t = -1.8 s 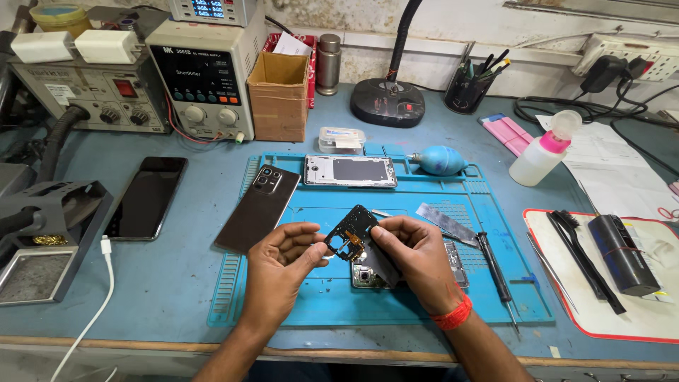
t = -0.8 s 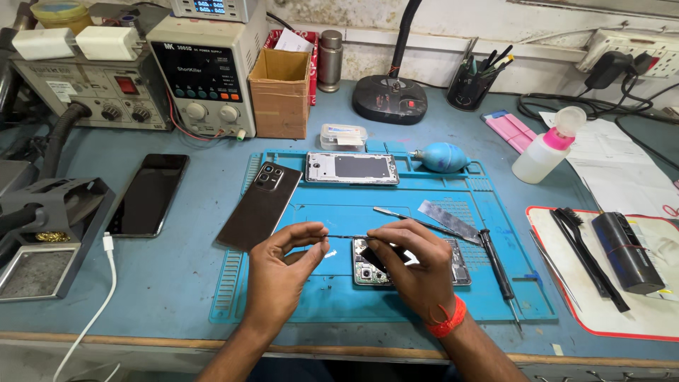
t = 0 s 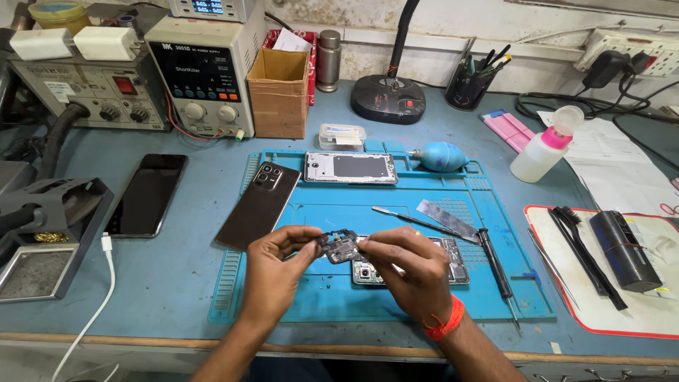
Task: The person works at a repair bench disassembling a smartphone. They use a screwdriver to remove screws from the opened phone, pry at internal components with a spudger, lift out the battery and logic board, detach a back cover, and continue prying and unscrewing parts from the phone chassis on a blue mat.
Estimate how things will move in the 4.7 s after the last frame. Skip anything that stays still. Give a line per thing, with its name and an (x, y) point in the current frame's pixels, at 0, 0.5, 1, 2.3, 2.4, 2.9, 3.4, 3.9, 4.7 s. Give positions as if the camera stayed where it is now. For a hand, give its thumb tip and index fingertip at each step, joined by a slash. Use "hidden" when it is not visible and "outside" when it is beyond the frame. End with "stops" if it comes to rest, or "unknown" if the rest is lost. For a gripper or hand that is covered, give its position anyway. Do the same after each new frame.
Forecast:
black motherboard cover with orange flex cable: (339, 246) (329, 251) (325, 247) (321, 254) (321, 254) (322, 257) (325, 255) (332, 247) (366, 235)
left hand: (316, 243)/(322, 232) (306, 239)/(308, 227) (300, 232)/(302, 220) (300, 239)/(289, 212) (300, 238)/(289, 211) (301, 237)/(291, 209) (302, 237)/(297, 214) (273, 217)/(307, 206) (324, 243)/(334, 230)
right hand: (366, 257)/(362, 241) (356, 268)/(349, 255) (354, 271)/(345, 256) (348, 279)/(340, 265) (349, 278)/(341, 265) (346, 282)/(341, 271) (354, 273)/(347, 259) (353, 264)/(351, 252) (391, 223)/(382, 229)

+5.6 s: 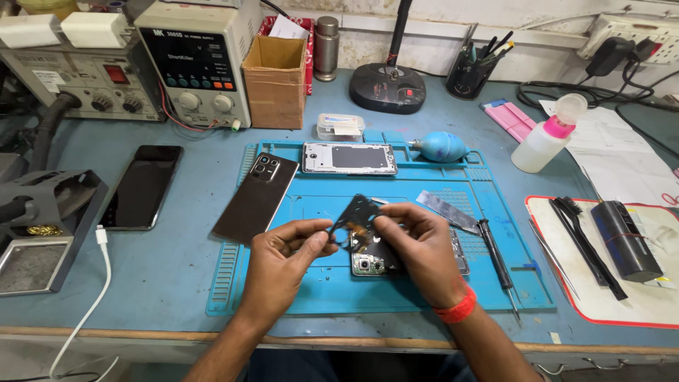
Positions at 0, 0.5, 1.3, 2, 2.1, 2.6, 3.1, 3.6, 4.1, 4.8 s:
black motherboard cover with orange flex cable: (359, 222) (437, 218) (433, 219) (422, 230) (419, 233) (419, 243) stops
phone back cover: (256, 198) (263, 196) (263, 195) (244, 180) (268, 183) (342, 224) (358, 244) (340, 229) (320, 220) (340, 225)
tiny thin phone part: hidden hidden hidden hidden hidden hidden hidden (376, 220) (389, 227) (369, 232)
left hand: (323, 236)/(331, 223) (278, 227)/(251, 185) (261, 209)/(236, 162) (214, 175)/(292, 182) (224, 176)/(310, 189) (316, 221)/(360, 239) (337, 242)/(377, 265) (305, 217)/(365, 233) (284, 205)/(344, 213) (332, 244)/(350, 234)
right hand: (380, 221)/(375, 214) (454, 211)/(452, 198) (452, 214)/(450, 200) (440, 219)/(438, 202) (438, 224)/(438, 212) (409, 234)/(416, 210) (373, 229)/(379, 225) (383, 234)/(384, 231) (396, 233)/(396, 231) (373, 232)/(388, 216)

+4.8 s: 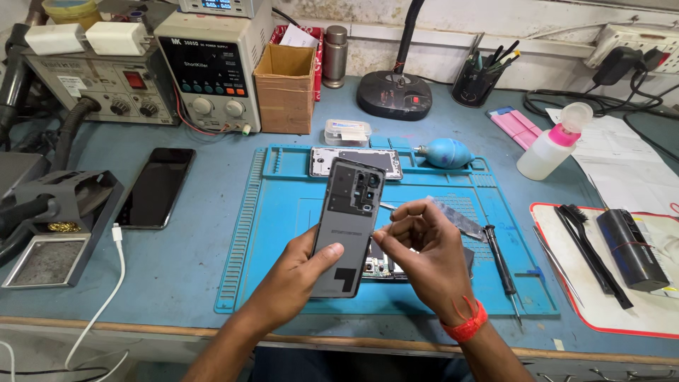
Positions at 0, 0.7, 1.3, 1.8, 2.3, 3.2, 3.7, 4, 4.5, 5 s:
phone back cover: (345, 227) (296, 204) (232, 210) stops
tiny thin phone part: (373, 236) (379, 249) (381, 228) (387, 225) (378, 250) (376, 254) (371, 262) (365, 264) (363, 265) (373, 257)
left hand: (337, 247)/(355, 237) (293, 215)/(302, 205) (221, 216)/(206, 187) (267, 208)/(255, 177) (373, 263)/(384, 236) (371, 265)/(373, 255) (365, 268)/(362, 267) (356, 261)/(358, 263) (352, 250)/(355, 252) (361, 260)/(361, 256)
right hand: (378, 236)/(393, 220) (384, 255)/(413, 229) (385, 247)/(382, 233) (416, 228)/(393, 234) (395, 254)/(382, 256) (385, 256)/(376, 259) (379, 264)/(378, 261) (387, 261)/(374, 256) (379, 280)/(370, 268) (386, 271)/(388, 247)

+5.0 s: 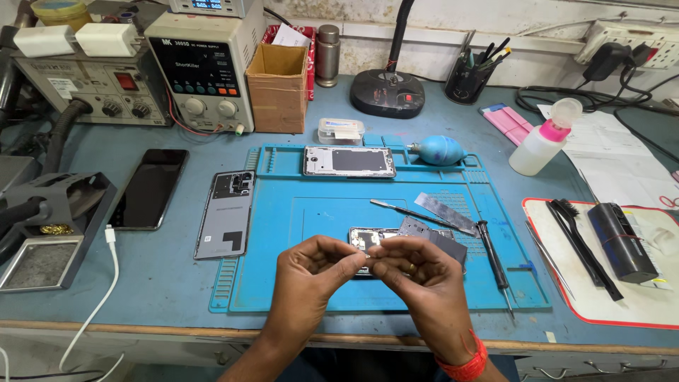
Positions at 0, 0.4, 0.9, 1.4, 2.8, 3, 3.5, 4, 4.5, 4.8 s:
black motherboard cover with orange flex cable: (430, 237) (430, 237) (430, 237) (430, 237) (430, 237) (430, 237) (412, 239) (344, 212) (268, 164) (266, 170)
tiny thin phone part: (368, 255) (371, 259) (384, 251) hidden hidden hidden hidden hidden hidden hidden
left hand: (356, 258)/(356, 254) (363, 261)/(370, 258) (361, 259)/(376, 253) (372, 269)/(383, 259) (353, 262)/(349, 233) (364, 288)/(352, 223) (359, 279)/(353, 223) (325, 228)/(316, 205) (254, 170)/(241, 151) (257, 176)/(239, 156)
right hand: (381, 269)/(383, 244) (373, 274)/(381, 243) (393, 256)/(391, 241) (403, 252)/(394, 241) (302, 339)/(297, 298) (407, 259)/(417, 210) (408, 257)/(418, 210) (393, 271)/(411, 210) (420, 252)/(430, 217) (418, 252)/(429, 219)

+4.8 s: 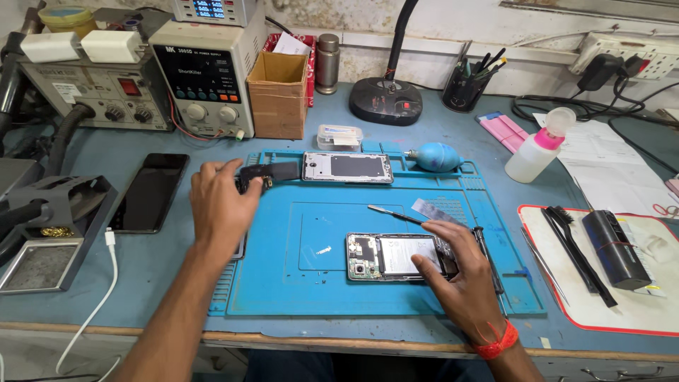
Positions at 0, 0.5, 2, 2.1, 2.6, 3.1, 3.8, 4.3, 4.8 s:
left hand: (257, 180)/(239, 161) (340, 273)/(334, 234) (330, 307)/(316, 254) (328, 293)/(312, 241) (311, 231)/(310, 192) (311, 274)/(305, 270) (291, 234)/(290, 227) (336, 295)/(326, 246) (348, 257)/(326, 212)

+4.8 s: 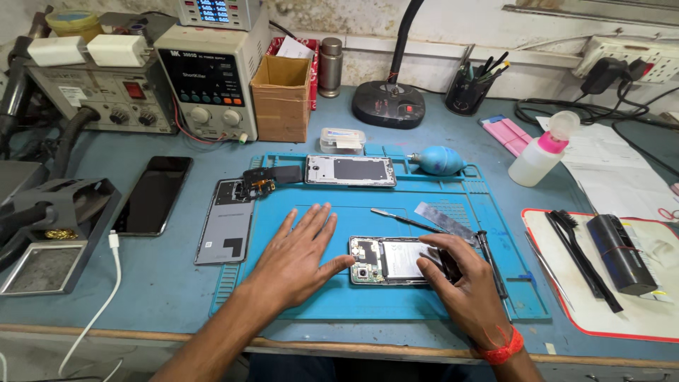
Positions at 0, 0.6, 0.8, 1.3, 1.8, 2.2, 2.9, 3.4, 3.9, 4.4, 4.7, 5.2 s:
opened phone with exposed battery: (404, 261) (404, 261) (404, 261) (404, 261) (404, 262) (405, 268) (395, 269) (397, 274) (388, 273) (380, 275) (381, 274) (386, 274)
metal tweezers: (547, 267) (547, 267) (547, 267) (547, 267) (547, 267) (543, 264) (536, 260) (470, 273) (453, 286) (446, 288) stops
left hand: (351, 261)/(328, 215) (322, 317)/(296, 253) (330, 308)/(300, 250) (347, 268)/(322, 212) (361, 295)/(357, 226) (358, 301)/(358, 240) (350, 301)/(353, 235) (353, 311)/(353, 250) (343, 306)/(340, 250) (336, 309)/(339, 252) (338, 308)/(340, 250) (342, 307)/(343, 247)
right hand: (422, 261)/(426, 238) (419, 264)/(423, 241) (418, 263)/(421, 240) (419, 263)/(422, 239) (450, 248)/(450, 234) (528, 224)/(531, 213) (530, 261)/(539, 243) (470, 277)/(465, 265) (457, 288)/(456, 276) (446, 292)/(445, 278) (447, 292)/(446, 279) (451, 293)/(450, 281)

